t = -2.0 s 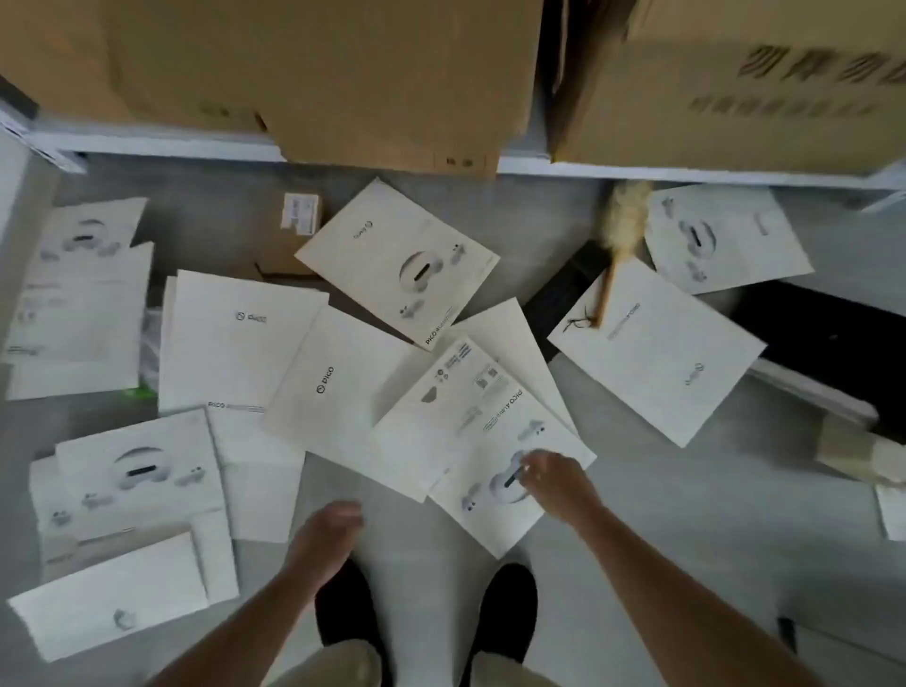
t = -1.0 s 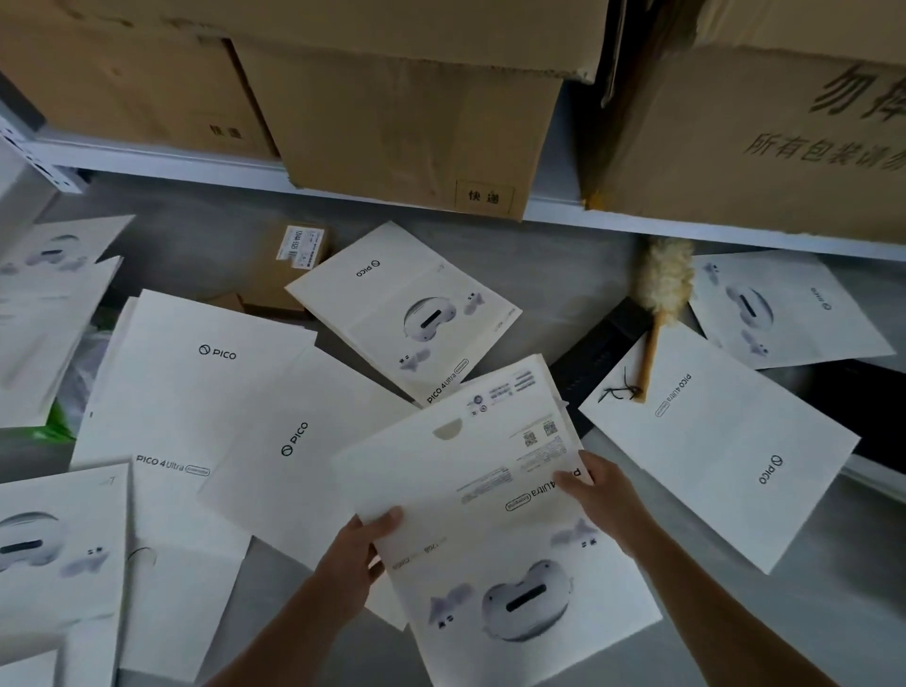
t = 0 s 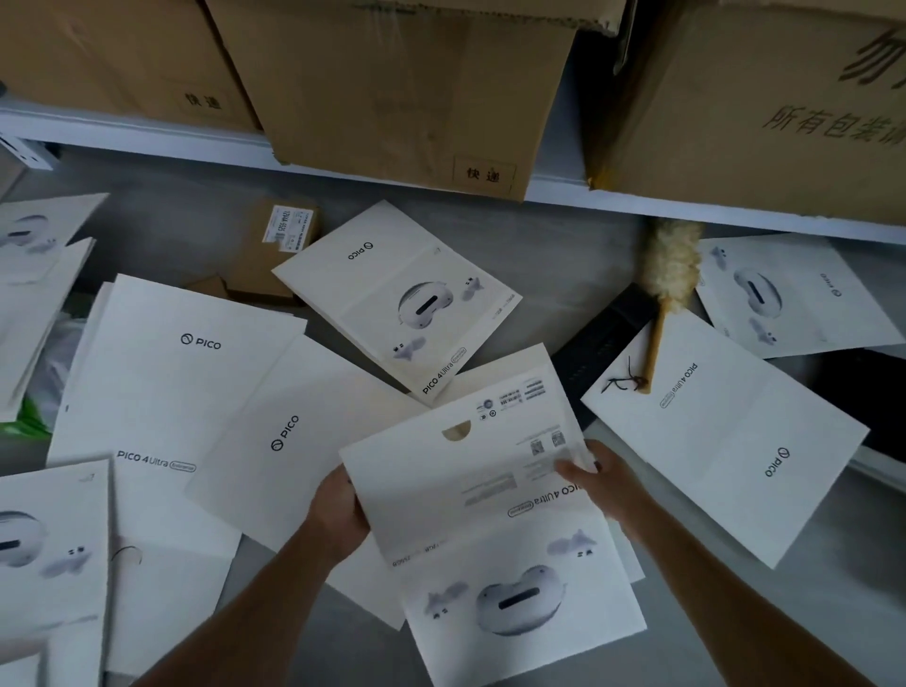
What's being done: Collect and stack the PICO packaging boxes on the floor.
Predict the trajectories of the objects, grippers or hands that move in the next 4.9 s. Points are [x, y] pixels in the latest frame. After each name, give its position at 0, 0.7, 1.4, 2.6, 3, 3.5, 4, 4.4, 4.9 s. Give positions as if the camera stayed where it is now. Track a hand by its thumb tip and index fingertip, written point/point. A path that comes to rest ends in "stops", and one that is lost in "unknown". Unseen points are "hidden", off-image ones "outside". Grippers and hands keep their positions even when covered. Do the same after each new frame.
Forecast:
white PICO packaging sleeve with headset picture: [493, 527] [449, 529] hidden hidden hidden hidden hidden hidden hidden
white PICO packaging sleeve with logo: [531, 368] [575, 452] [383, 501] [266, 564] hidden hidden hidden hidden hidden
white PICO packaging sleeve with logo: [297, 446] [297, 446] [297, 446] [265, 432] [205, 461] [239, 364] [238, 384] [219, 422] hidden
white PICO packaging sleeve with headset picture: [398, 297] [398, 297] [398, 297] [398, 297] [398, 297] [404, 282] [408, 298] [433, 295] [263, 436]
left hand: [367, 455]/[390, 450] [346, 511]/[338, 498] [295, 462]/[331, 459] [215, 576]/[212, 568] [235, 473]/[255, 463] [230, 411]/[234, 409] [209, 442]/[210, 442] [185, 467]/[191, 463] [130, 471]/[191, 469]
right hand: [556, 460]/[570, 449] [632, 416]/[637, 404] [486, 443]/[483, 429] [361, 439]/[366, 439] [384, 372]/[367, 352] [421, 280]/[460, 261] [450, 270]/[449, 266] [471, 228]/[476, 227] [330, 376]/[304, 334]

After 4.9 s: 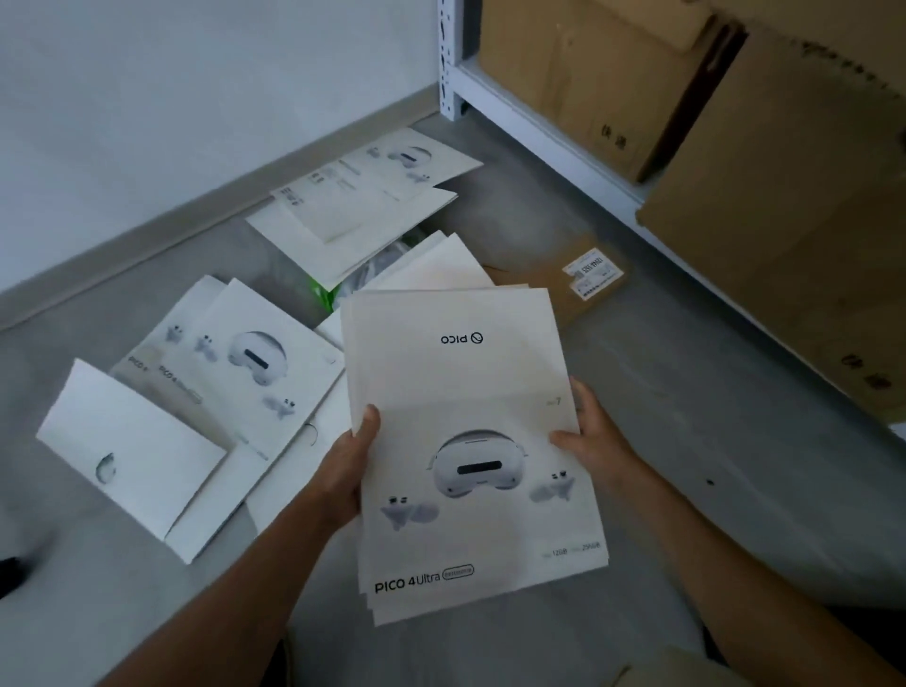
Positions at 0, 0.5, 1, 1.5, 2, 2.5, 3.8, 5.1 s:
white PICO packaging sleeve with headset picture: [470, 446] [343, 467] [330, 460] [348, 468] [332, 458] [398, 480] hidden hidden
white PICO packaging sleeve with logo: [425, 272] [432, 334] [510, 300] [654, 280] [660, 309] [752, 388] [306, 463] [385, 468]
white PICO packaging sleeve with headset picture: [290, 475] [290, 475] [290, 475] [290, 475] [290, 475] [290, 475] [592, 414] [671, 436]
left hand: [382, 403]/[404, 424] [276, 470]/[283, 465] [271, 461]/[277, 457] [287, 455]/[290, 453] [255, 457]/[278, 451] [346, 450]/[348, 446] [250, 472]/[272, 453] [340, 439]/[347, 429]
right hand: [553, 439]/[557, 384] [467, 336]/[521, 304] [594, 283]/[594, 265] [794, 254]/[788, 222] [753, 319]/[756, 313] [862, 363]/[862, 369] [453, 474]/[490, 409] [570, 474]/[581, 482]

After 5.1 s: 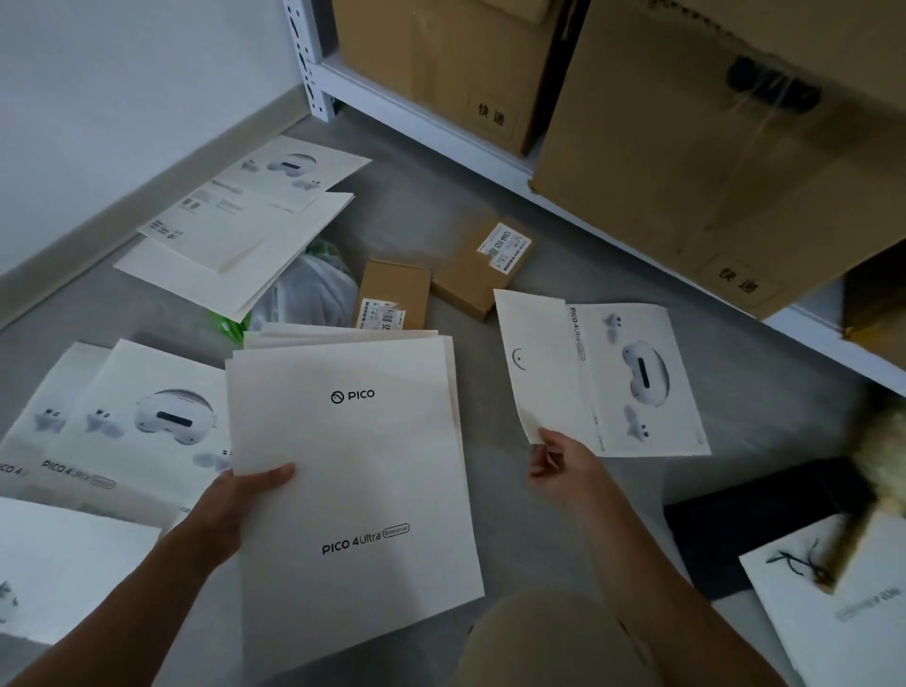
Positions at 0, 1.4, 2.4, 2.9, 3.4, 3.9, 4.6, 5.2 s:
white PICO packaging sleeve with headset picture: [609, 375] outside outside outside hidden hidden hidden hidden
white PICO packaging sleeve with headset picture: [142, 439] [142, 439] [135, 444] [52, 446] outside outside outside outside
white PICO packaging sleeve with folded flap: [57, 545] [57, 545] [57, 545] [57, 545] [57, 545] [109, 442] [59, 317] [123, 389]
left hand: [295, 476]/[299, 463] outside outside outside outside outside outside outside
right hand: [531, 438]/[542, 442] [265, 468]/[260, 472] [258, 378]/[269, 361] [305, 298]/[274, 271] [128, 462]/[160, 429] [149, 426]/[229, 413] [158, 182]/[150, 157] [184, 249]/[186, 245]

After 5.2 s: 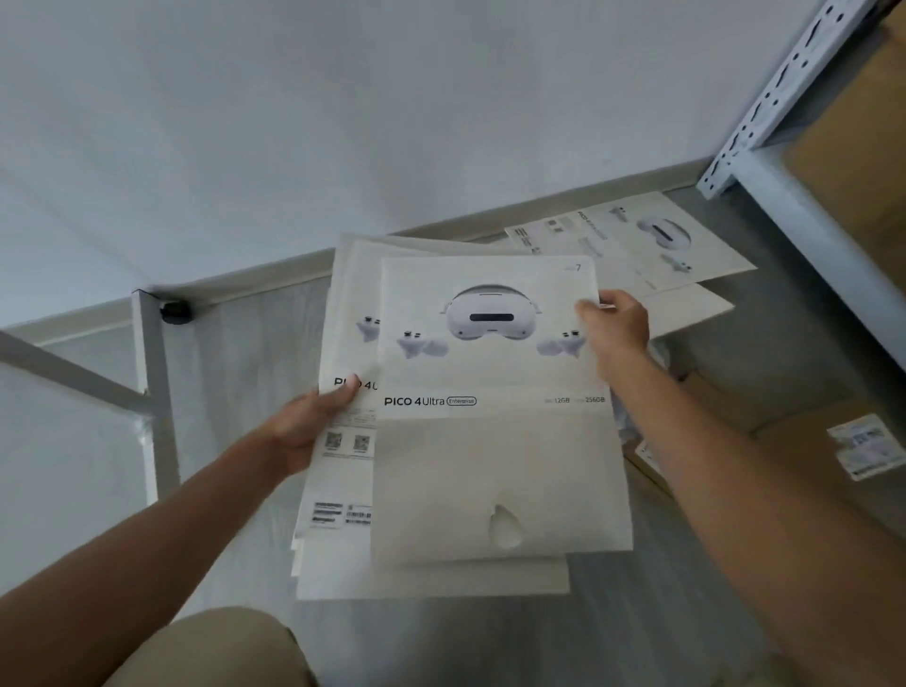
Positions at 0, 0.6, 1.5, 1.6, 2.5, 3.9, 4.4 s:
white PICO packaging sleeve with folded flap: [495, 408] [410, 368] [440, 347] [459, 345] hidden hidden hidden
white PICO packaging sleeve with logo: [682, 307] [625, 314] [703, 333] [776, 346] [472, 298] hidden hidden
left hand: [358, 385]/[378, 403] [340, 346]/[355, 357] [380, 328]/[395, 337] [394, 326]/[409, 336] [416, 336]/[422, 332] unknown
right hand: [582, 305]/[583, 299] [658, 309]/[660, 330] [769, 333]/[782, 339] [879, 349]/[890, 358] [607, 350]/[610, 360] unknown

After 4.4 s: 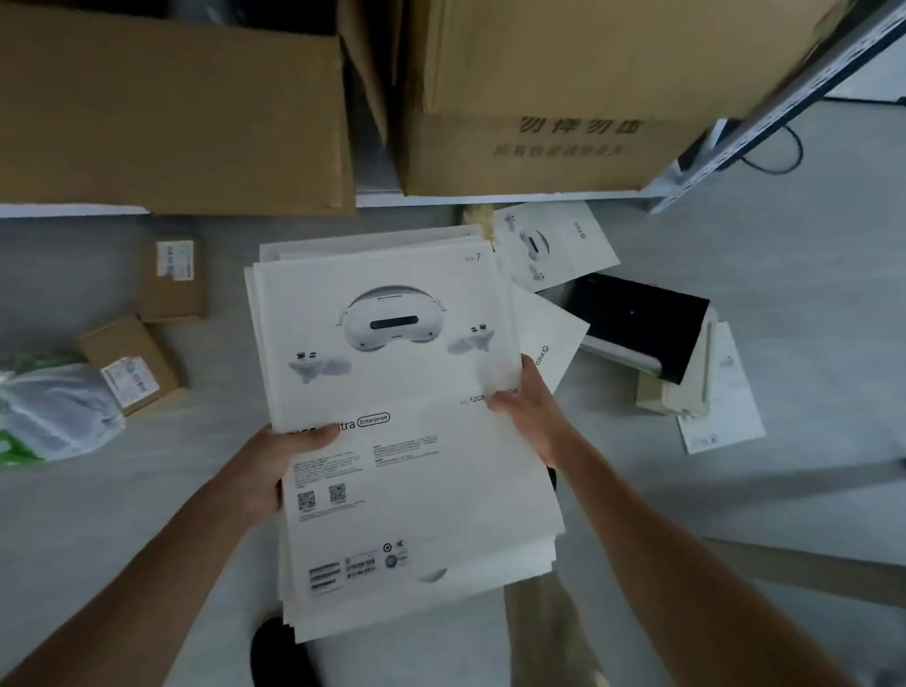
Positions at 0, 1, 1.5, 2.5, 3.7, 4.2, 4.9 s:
white PICO packaging sleeve with headset picture: [396, 418] [427, 308] [467, 310] hidden hidden hidden hidden
white PICO packaging sleeve with logo: [545, 337] [544, 345] [599, 296] [497, 303] [500, 314] hidden hidden
white PICO packaging sleeve with headset picture: [555, 244] [555, 244] [567, 239] [590, 231] [631, 271] [545, 316] [582, 302]
left hand: [350, 448]/[351, 421] [417, 310]/[417, 302] [457, 304]/[460, 306] [515, 288]/[500, 287] [491, 290]/[506, 293] [526, 290]/[517, 295] [575, 300]/[592, 301]
right hand: [489, 402]/[492, 367] [576, 314]/[581, 309] [657, 301]/[658, 304] [606, 249]/[619, 259] [678, 322]/[675, 307] [622, 350]/[623, 346] [723, 401]/[721, 418]

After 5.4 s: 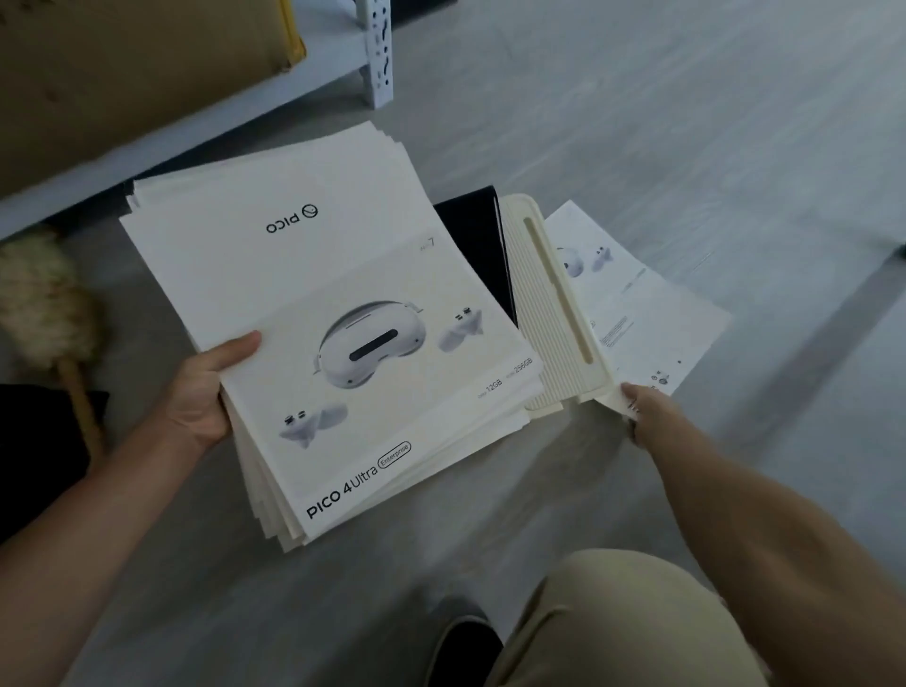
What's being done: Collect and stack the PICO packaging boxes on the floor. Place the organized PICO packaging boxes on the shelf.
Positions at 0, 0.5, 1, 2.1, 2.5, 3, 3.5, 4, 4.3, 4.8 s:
white PICO packaging sleeve with headset picture: [340, 323] [317, 325] [259, 431] hidden hidden hidden hidden hidden hidden hidden
white PICO packaging sleeve with headset picture: [637, 312] [747, 157] [245, 275] outside hidden hidden hidden hidden hidden hidden
left hand: [262, 342]/[283, 329] [255, 343]/[264, 330] [180, 351]/[196, 345] outside unknown
right hand: [618, 380]/[629, 395] [746, 289]/[773, 301] [388, 369]/[385, 360] outside unknown

